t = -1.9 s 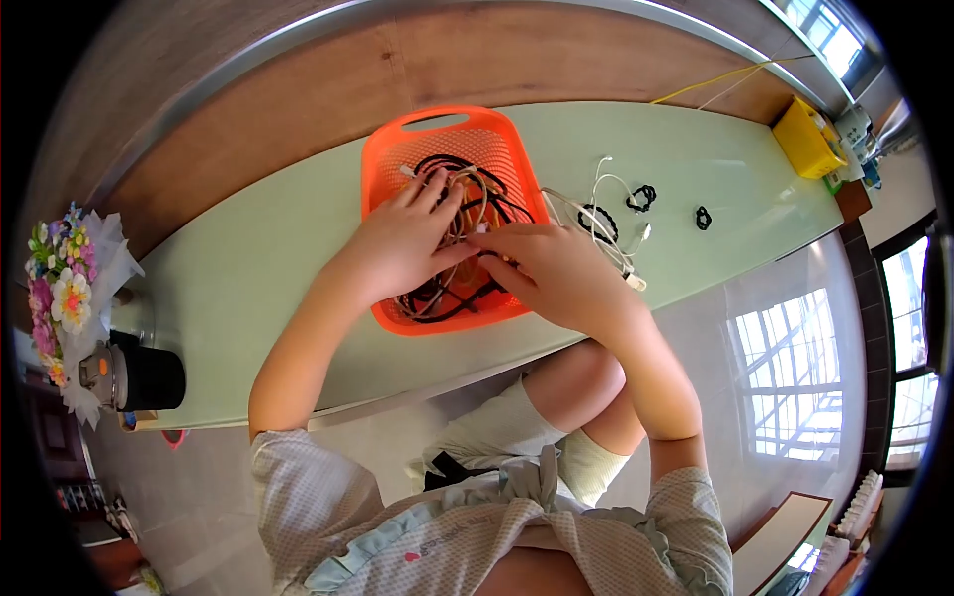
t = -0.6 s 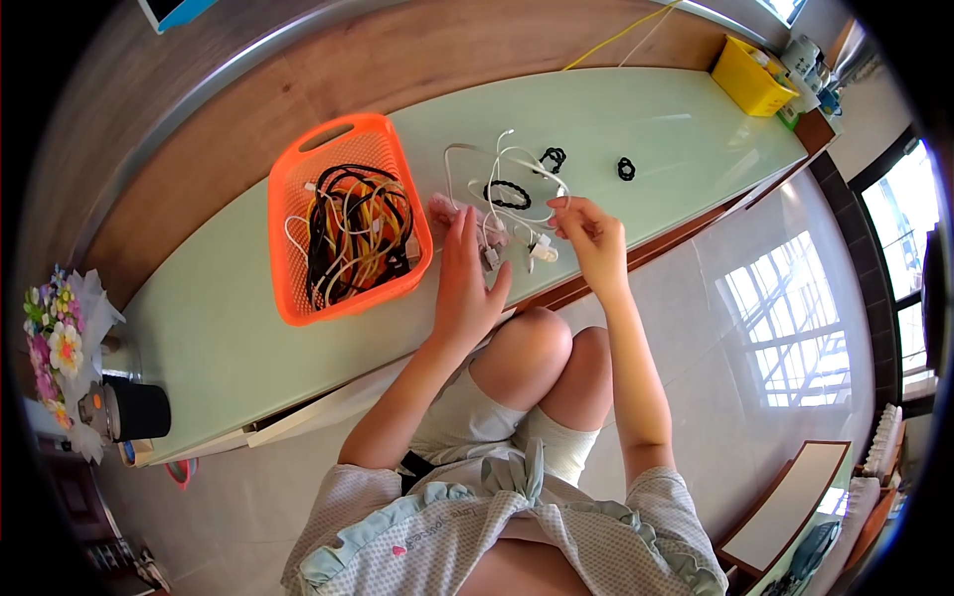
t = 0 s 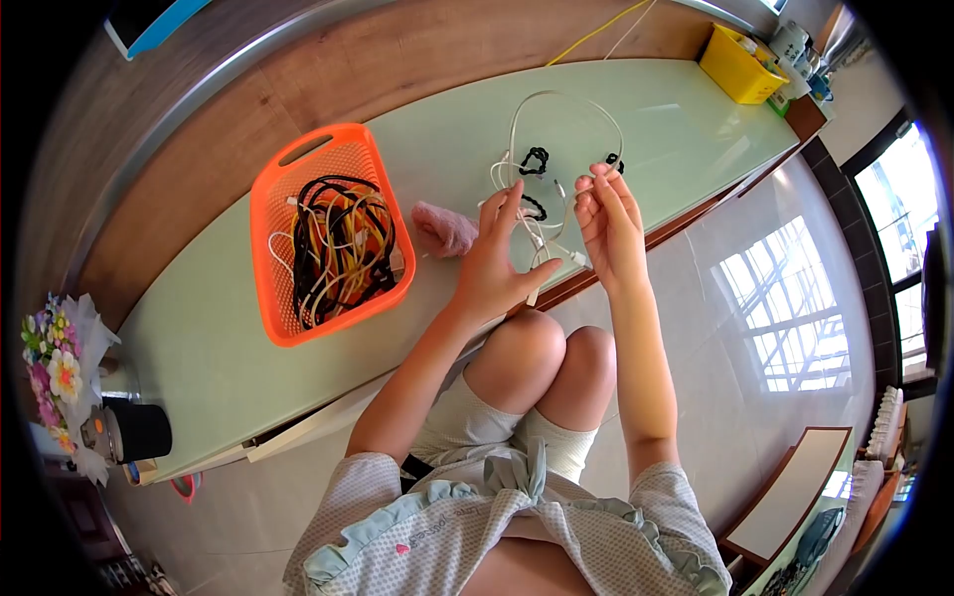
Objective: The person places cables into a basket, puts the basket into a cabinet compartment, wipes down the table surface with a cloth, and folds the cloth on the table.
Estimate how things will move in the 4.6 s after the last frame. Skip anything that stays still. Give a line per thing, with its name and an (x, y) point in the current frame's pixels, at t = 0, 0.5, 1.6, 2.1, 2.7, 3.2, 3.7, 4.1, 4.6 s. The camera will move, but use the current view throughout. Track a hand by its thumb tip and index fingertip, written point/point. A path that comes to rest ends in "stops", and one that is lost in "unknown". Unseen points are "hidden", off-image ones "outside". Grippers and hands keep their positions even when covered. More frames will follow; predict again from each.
bundle of white cables: (537, 216) (540, 215) (467, 220) (483, 222) (482, 228) (492, 231) (546, 224) (547, 242) (519, 235)
short white cable: hidden hidden (575, 178) (551, 185) stops
left hand: (551, 259)/(523, 181) (562, 249)/(555, 236) (433, 181)/(459, 195) (443, 174)/(469, 193) (420, 164)/(455, 180) (476, 178)/(494, 176) (527, 209)/(541, 197) (535, 237)/(538, 258) (513, 194)/(504, 222)
right hand: (605, 178)/(591, 168) (571, 171)/(545, 157) (587, 195)/(582, 190) (528, 232)/(512, 196) (531, 236)/(515, 177) (522, 228)/(508, 215) (574, 185)/(562, 152) (577, 227)/(551, 185) (525, 247)/(508, 209)

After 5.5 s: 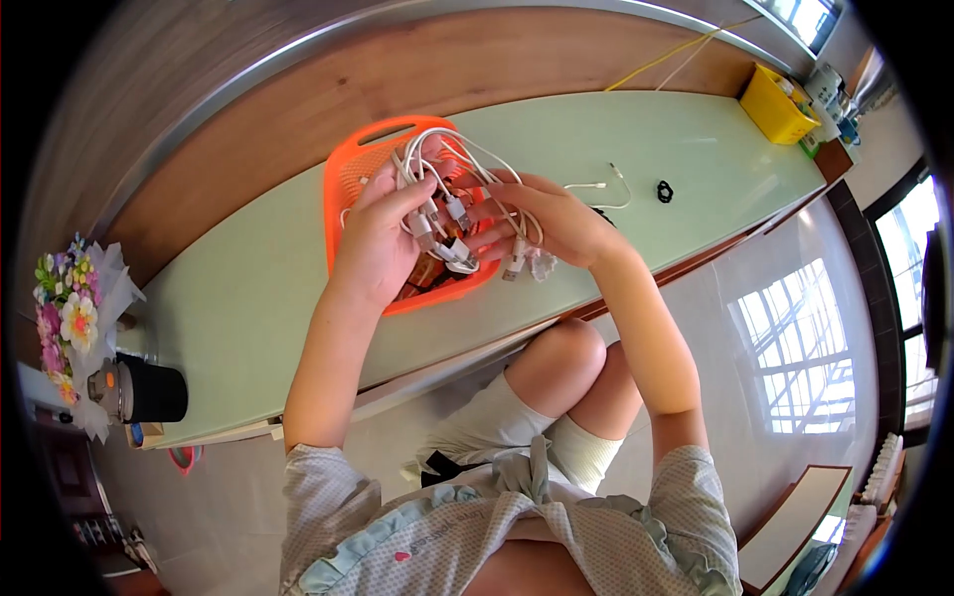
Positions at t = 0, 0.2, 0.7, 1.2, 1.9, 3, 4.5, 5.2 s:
bundle of white cables: (455, 201) (403, 195) (388, 186) (391, 196) (396, 210) stops
large black braided hair tie: (599, 226) (599, 226) (599, 226) (599, 226) (599, 226) (599, 226) (583, 226) (426, 219)
medium black knotted hair tie: (589, 216) (589, 216) (589, 216) (589, 216) hidden (598, 221) (500, 179) (378, 240)
left hand: (428, 177)/(437, 144) (374, 165)/(388, 137) (366, 164)/(368, 150) (404, 220)/(397, 172) (413, 223)/(411, 169) (588, 250)/(600, 216) (493, 209)/(491, 206) (409, 271)/(412, 257)
right hand: (493, 184)/(464, 185) (443, 169)/(416, 177) (409, 167)/(397, 170) (409, 216)/(409, 170) (496, 165)/(475, 141) (621, 236)/(619, 213) (592, 223)/(588, 207) (453, 206)/(443, 188)

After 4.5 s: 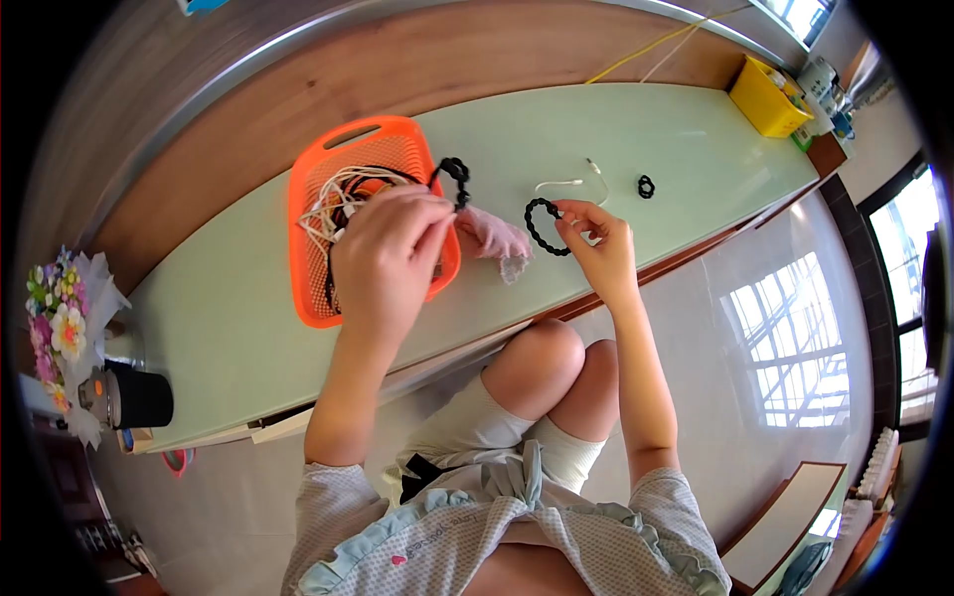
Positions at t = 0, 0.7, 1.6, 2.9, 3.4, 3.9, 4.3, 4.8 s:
short white cable: (590, 194) (590, 194) (590, 194) (590, 194) (606, 201) (619, 236) (580, 215) (395, 167)
large black braided hair tie: (549, 226) (378, 226) (365, 230) hidden hidden hidden hidden hidden
medium black knotted hair tie: (450, 182) (337, 247) hidden hidden hidden hidden hidden hidden
small black coiled hair tie: (645, 186) (645, 186) (645, 186) (646, 184) (623, 210) (625, 210) (570, 183) (411, 148)
left hand: (443, 213)/(439, 211) (366, 279)/(370, 263) (434, 296)/(438, 278) (569, 224)/(569, 204) (576, 224)/(575, 221) (599, 250)/(597, 244) (525, 249)/(521, 240) (328, 190)/(317, 189)
right hand: (561, 223)/(557, 205) (410, 211)/(400, 192) (477, 232)/(465, 221) (643, 203)/(648, 185) (623, 222)/(623, 206) (612, 222)/(624, 199) (579, 184)/(574, 171) (410, 153)/(406, 141)

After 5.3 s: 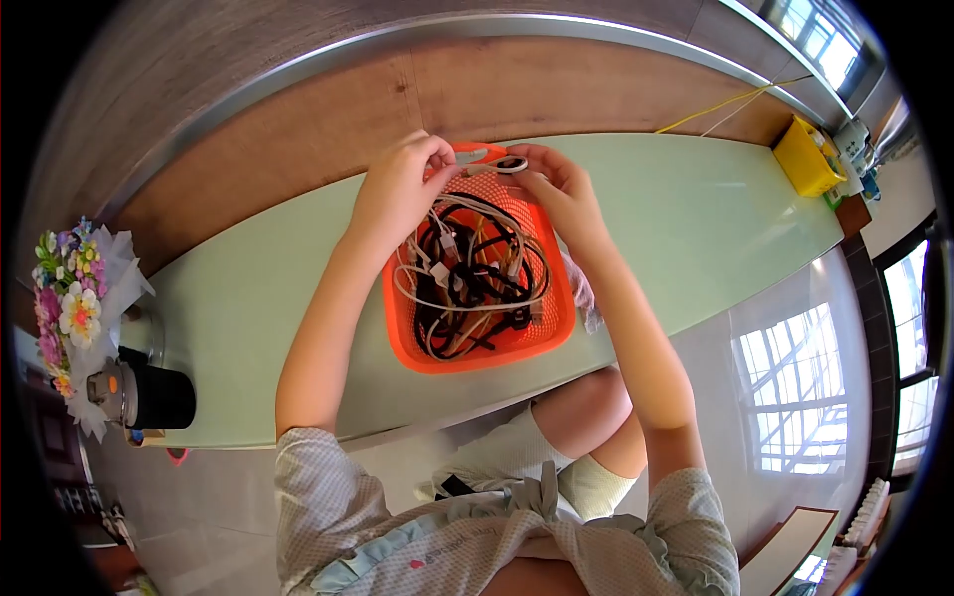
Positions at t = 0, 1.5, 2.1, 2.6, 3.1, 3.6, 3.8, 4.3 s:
orange plastic basket: (477, 261) (481, 262) (673, 349) (773, 408) (811, 410) (821, 396) (832, 372) (852, 362)
bundle of white cables: (467, 258) (471, 259) (672, 346) (774, 405) (814, 406) (822, 393) (834, 368) (853, 359)
large black braided hair tie: hidden (503, 281) (706, 395) (793, 441) (829, 433) (838, 414) (850, 388) (867, 371)
left hand: (450, 168)/(446, 162) (426, 342)/(409, 304) (620, 419)/(614, 360) (746, 432)/(755, 391) (801, 417)/(805, 391) (809, 399)/(814, 373) (822, 373)/(826, 349) (847, 353)/(851, 336)
right hand: (517, 169)/(510, 151) (550, 327)/(552, 281) (699, 445)/(710, 405) (763, 478)/(775, 457) (795, 470)/(803, 456) (815, 443)/(822, 434) (831, 417)/(836, 407) (848, 397)/(851, 395)

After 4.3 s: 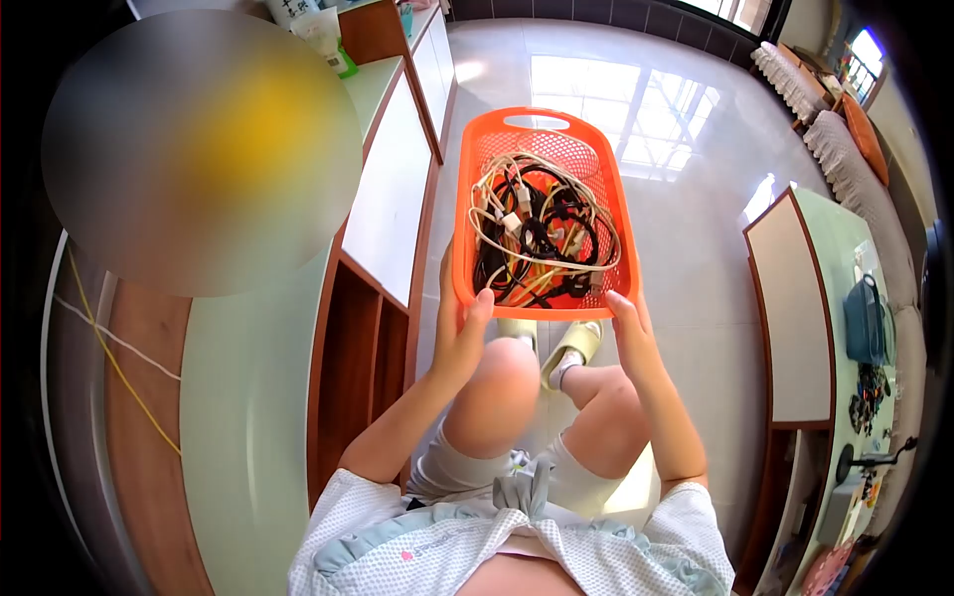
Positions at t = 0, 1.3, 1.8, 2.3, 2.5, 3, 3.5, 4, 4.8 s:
orange plastic basket: (543, 218) (439, 80) (442, 57) (470, 30) (479, 13) outside outside outside outside
bundle of white cables: (537, 215) (437, 86) (441, 63) (468, 35) (477, 17) outside outside outside outside
large black braided hair tie: (569, 238) (455, 89) (459, 63) (486, 35) (493, 17) outside outside hidden hidden
left hand: (484, 296)/(463, 239) (395, 105)/(392, 91) (417, 89)/(409, 87) (467, 38)/(445, 31) (482, 20)/(457, 15) (472, 1)/outside (457, 1)/outside (443, 1)/outside outside
right hand: (603, 297)/(613, 248) (486, 100)/(486, 87) (488, 65)/(485, 58) (515, 35)/(509, 38) (520, 18)/(513, 19) outside outside outside outside

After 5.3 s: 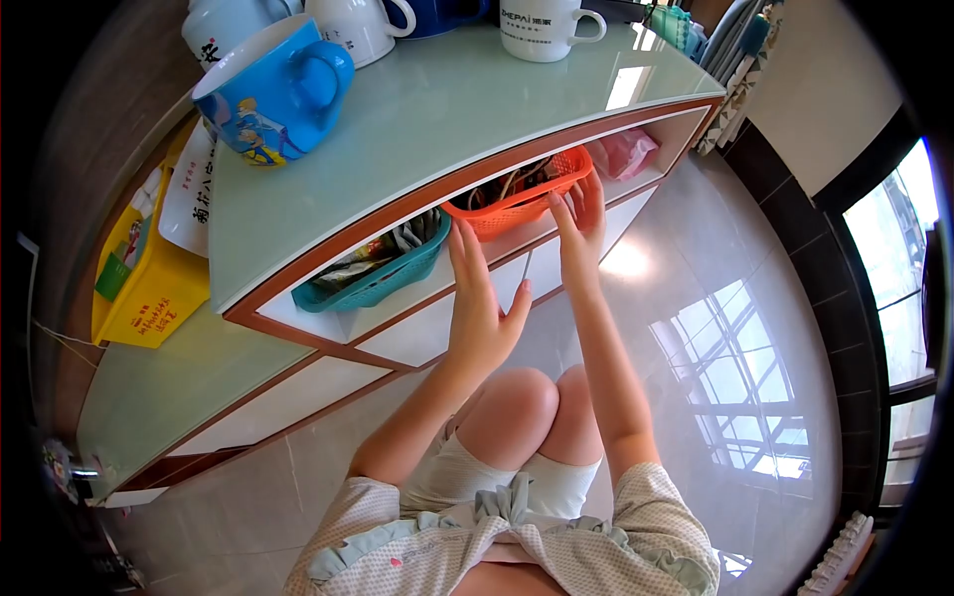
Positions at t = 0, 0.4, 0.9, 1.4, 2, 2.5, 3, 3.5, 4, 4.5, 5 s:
pink cloth: hidden hidden hidden (97, 467) (97, 467) (97, 467) (96, 468) (96, 465) (97, 458) (98, 466) (102, 491)
left hand: (521, 282)/(459, 218) (421, 370)/(364, 309) (224, 442)/(183, 410) (150, 445)/(140, 433) (131, 456)/(126, 444) (127, 465)/(116, 450) (102, 476)/(95, 471) (101, 481)/(95, 472) (101, 482)/(96, 474) (101, 482)/(96, 476) (100, 487)/(97, 487)
right hand: (550, 195)/(580, 158) (471, 338)/(461, 297) (259, 450)/(242, 436) (190, 458)/(174, 446) (144, 469)/(132, 457) (125, 471)/(119, 462) (119, 492)/(111, 486) (101, 475)/(93, 465) (94, 456)/(94, 454) (89, 456)/(92, 456) (89, 476)/(93, 481)

